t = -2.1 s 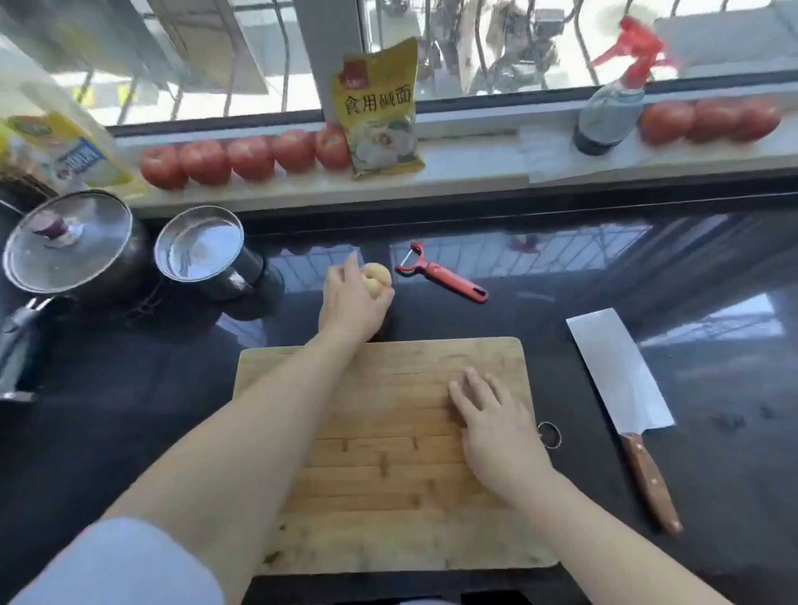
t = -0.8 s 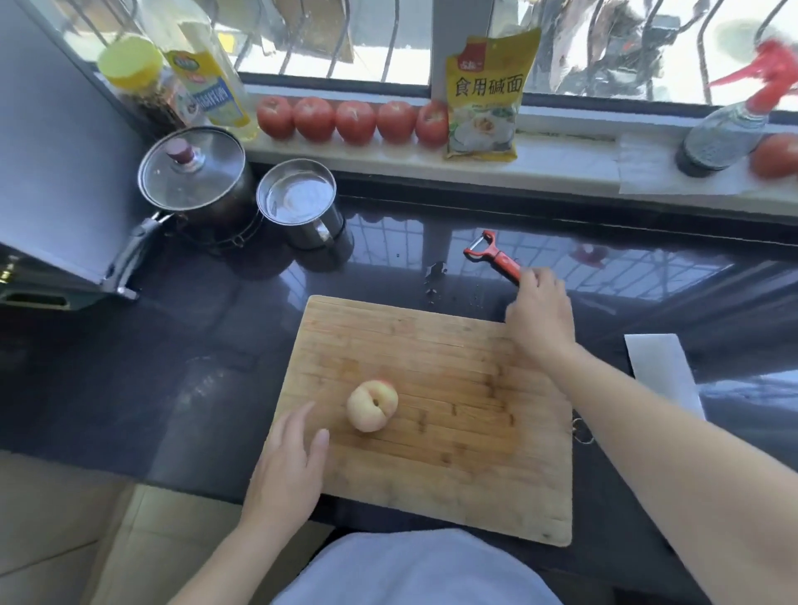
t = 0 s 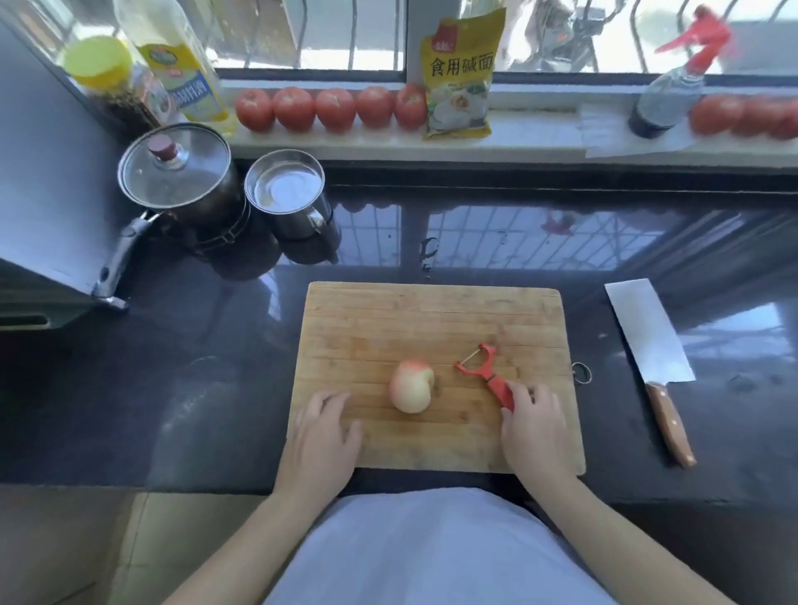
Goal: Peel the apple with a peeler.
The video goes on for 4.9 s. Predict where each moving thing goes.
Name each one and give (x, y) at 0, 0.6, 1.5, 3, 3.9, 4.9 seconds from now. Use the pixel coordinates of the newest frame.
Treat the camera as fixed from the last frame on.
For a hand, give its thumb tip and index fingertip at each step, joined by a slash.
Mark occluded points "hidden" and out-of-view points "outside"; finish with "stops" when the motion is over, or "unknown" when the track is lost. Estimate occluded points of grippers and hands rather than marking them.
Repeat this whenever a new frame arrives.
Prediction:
apple: (413, 387) (397, 371) (400, 429) (401, 412) (416, 404) (410, 424)
red Y-shaped peeler: (494, 382) (495, 373) (450, 408) (500, 368) (511, 364) (456, 401)
left hand: (355, 416)/(349, 388) (401, 392)/(394, 348) (393, 402)/(405, 384) (382, 375)/(392, 380) (390, 364)/(402, 371) (410, 372)/(424, 398)
right hand: (509, 419)/(511, 393) (498, 389)/(494, 371) (439, 388)/(462, 411) (483, 357)/(496, 376) (498, 356)/(512, 374) (431, 383)/(468, 390)

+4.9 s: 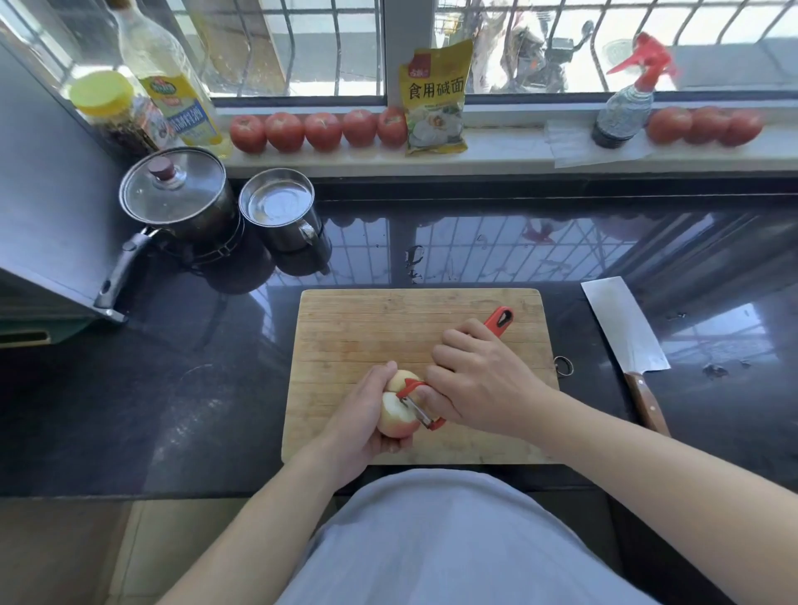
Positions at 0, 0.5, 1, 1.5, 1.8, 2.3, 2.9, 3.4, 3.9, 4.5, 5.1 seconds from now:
red Y-shaped peeler: (441, 387) (494, 353) (455, 389) (447, 388) (478, 363) (537, 355) (499, 347) (458, 382) (444, 391) (525, 346) (483, 368)
left hand: (398, 364)/(413, 389) (397, 372)/(416, 396) (407, 378)/(429, 399) (402, 378)/(414, 391) (401, 384)/(407, 392) (397, 373)/(421, 390) (389, 371)/(412, 385) (401, 374)/(414, 368) (412, 383)/(425, 381) (386, 374)/(405, 387) (380, 369)/(401, 378)
right hand: (418, 370)/(453, 377) (476, 347)/(494, 351) (441, 366)/(464, 384) (431, 367)/(456, 387) (469, 363)/(480, 374) (512, 354)/(513, 361) (510, 363)/(502, 345) (421, 401)/(429, 391) (432, 402)/(431, 400) (510, 349)/(508, 356) (480, 368)/(473, 355)

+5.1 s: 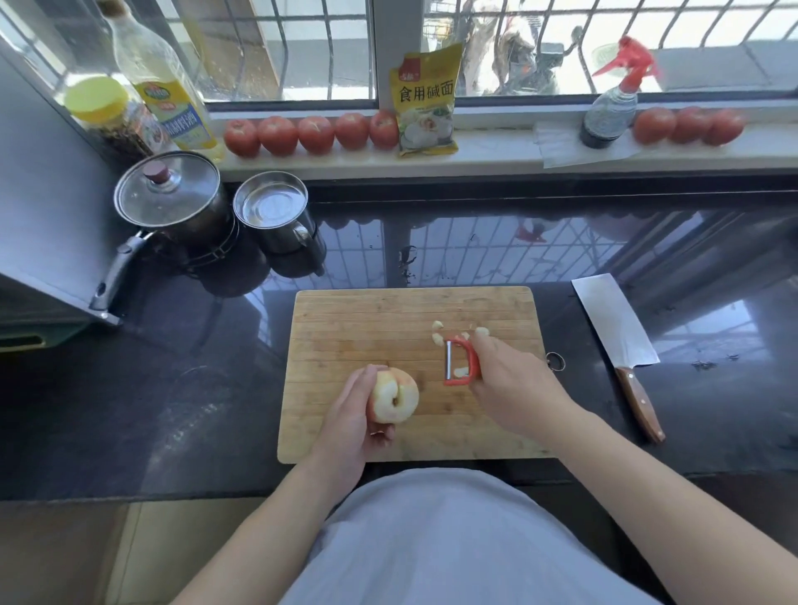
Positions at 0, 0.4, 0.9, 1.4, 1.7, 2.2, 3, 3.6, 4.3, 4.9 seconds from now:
apple: (393, 395) (401, 396) (405, 401) (398, 397) (399, 399) (401, 397) (402, 403) (393, 394) (407, 405) (398, 406)
red Y-shaped peeler: (475, 363) (451, 386) (454, 385) (503, 370) (482, 370) (448, 378) (492, 364) (518, 366) (452, 383) (483, 355)
left hand: (374, 365)/(395, 374) (389, 365)/(408, 371) (395, 377)/(408, 371) (382, 373)/(393, 378) (387, 373)/(414, 386) (387, 347)/(425, 384) (392, 355)/(411, 381) (389, 366)/(415, 388) (414, 374)/(429, 394) (400, 381)/(414, 399)
right hand: (472, 363)/(465, 350) (458, 376)/(453, 386) (458, 373)/(453, 383) (506, 370)/(496, 353) (488, 367)/(475, 354) (453, 351)/(438, 351) (501, 370)/(484, 349) (517, 368)/(509, 349) (462, 363)/(455, 373) (501, 355)/(486, 348)

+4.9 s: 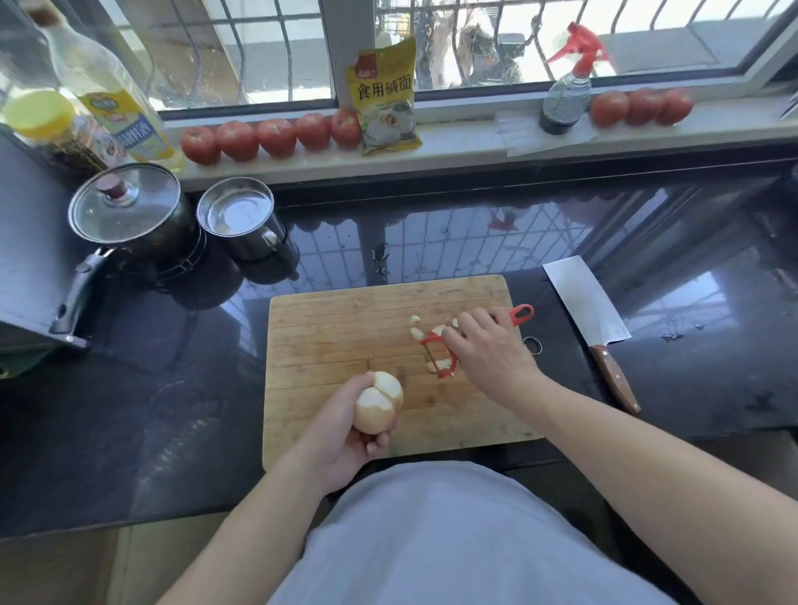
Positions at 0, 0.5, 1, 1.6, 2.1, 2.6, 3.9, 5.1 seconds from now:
apple: (378, 403) (375, 396) (349, 392) (337, 374) (344, 387) (371, 376) (385, 392) (386, 392)
red Y-shaped peeler: (460, 346) (456, 366) (466, 326) (438, 247) (457, 346) (412, 369) (479, 341) (458, 348)
left hand: (378, 378)/(394, 395) (376, 375)/(396, 388) (346, 371)/(366, 378) (329, 354)/(352, 360) (329, 369)/(360, 371) (365, 356)/(380, 358) (383, 369)/(409, 386) (375, 361)/(395, 375)
right hand: (477, 343)/(462, 338) (457, 360)/(459, 358) (466, 337)/(460, 344) (448, 256)/(453, 253) (468, 347)/(451, 338) (423, 363)/(421, 371) (498, 365)/(476, 338) (466, 352)/(443, 318)

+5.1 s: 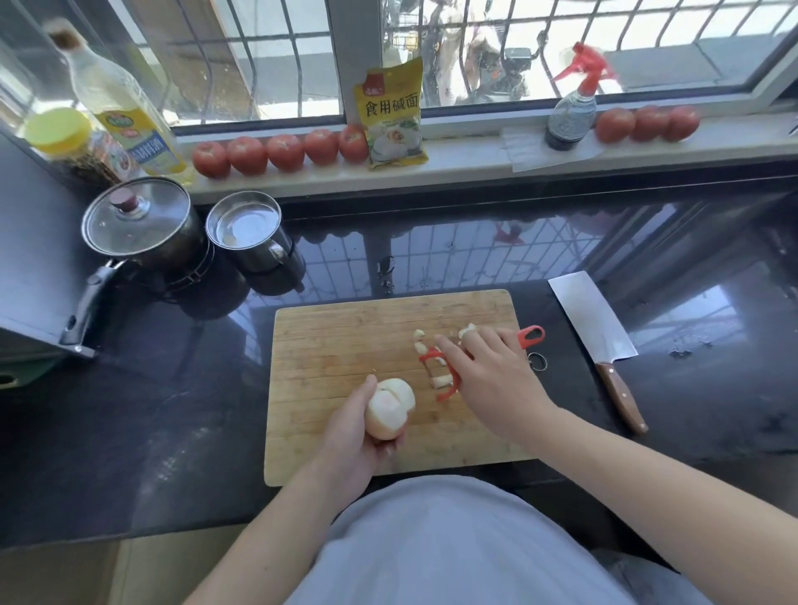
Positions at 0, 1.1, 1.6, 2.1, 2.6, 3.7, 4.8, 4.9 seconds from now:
red Y-shaped peeler: (461, 364) (441, 382) (493, 360) (437, 382) (458, 381) (468, 373) (491, 368) (491, 361)
left hand: (378, 377)/(398, 391) (376, 361)/(401, 376) (369, 364)/(389, 374) (378, 370)/(400, 385) (378, 370)/(407, 384) (390, 383)/(408, 391) (382, 389)/(384, 382) (384, 393)/(389, 381)
right hand: (470, 368)/(447, 334) (443, 375)/(430, 364) (501, 370)/(484, 338) (420, 378)/(419, 378) (461, 372)/(455, 371) (472, 368)/(466, 365) (498, 379)/(485, 367) (501, 377)/(489, 366)

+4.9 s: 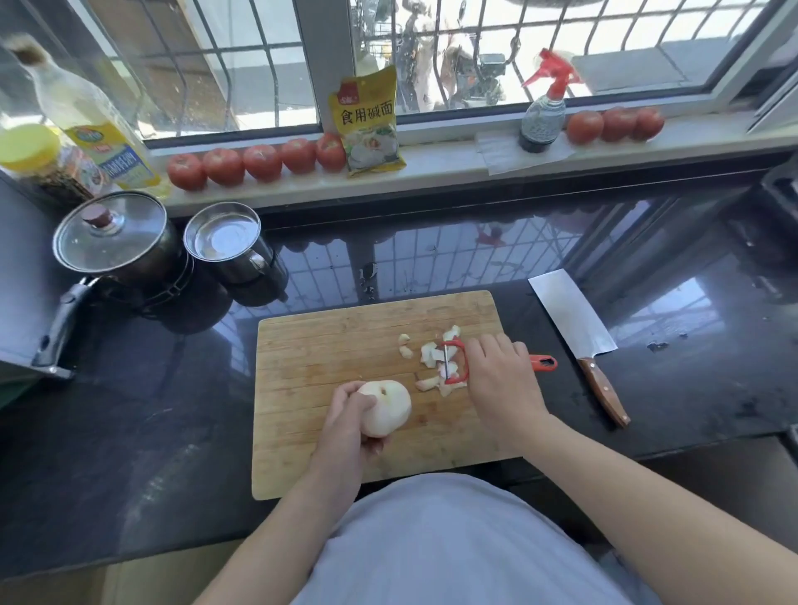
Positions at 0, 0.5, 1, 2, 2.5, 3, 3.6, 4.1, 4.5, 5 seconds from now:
apple: (385, 408) (379, 406) (381, 411) (378, 401) (399, 409) (383, 412) (388, 417) (379, 423) (359, 423) (356, 414)
red Y-shaped peeler: (475, 362) (439, 391) (470, 370) (447, 388) (472, 357) (438, 390) (460, 368) (446, 364) (441, 376) (421, 387)
left hand: (369, 399)/(374, 386) (375, 385)/(391, 388) (376, 389)/(379, 388) (377, 390)/(385, 384) (396, 397)/(411, 392) (382, 397)/(399, 402) (374, 408)/(387, 406) (364, 413)/(380, 408) (353, 423)/(360, 401) (340, 406)/(368, 401)
right hand: (485, 377)/(473, 367) (440, 373)/(434, 383) (485, 383)/(469, 371) (451, 372)/(446, 379) (495, 375)/(475, 355) (444, 375)/(429, 373) (472, 374)/(451, 352) (463, 369)/(447, 360) (454, 380)/(438, 374) (422, 372)/(441, 397)

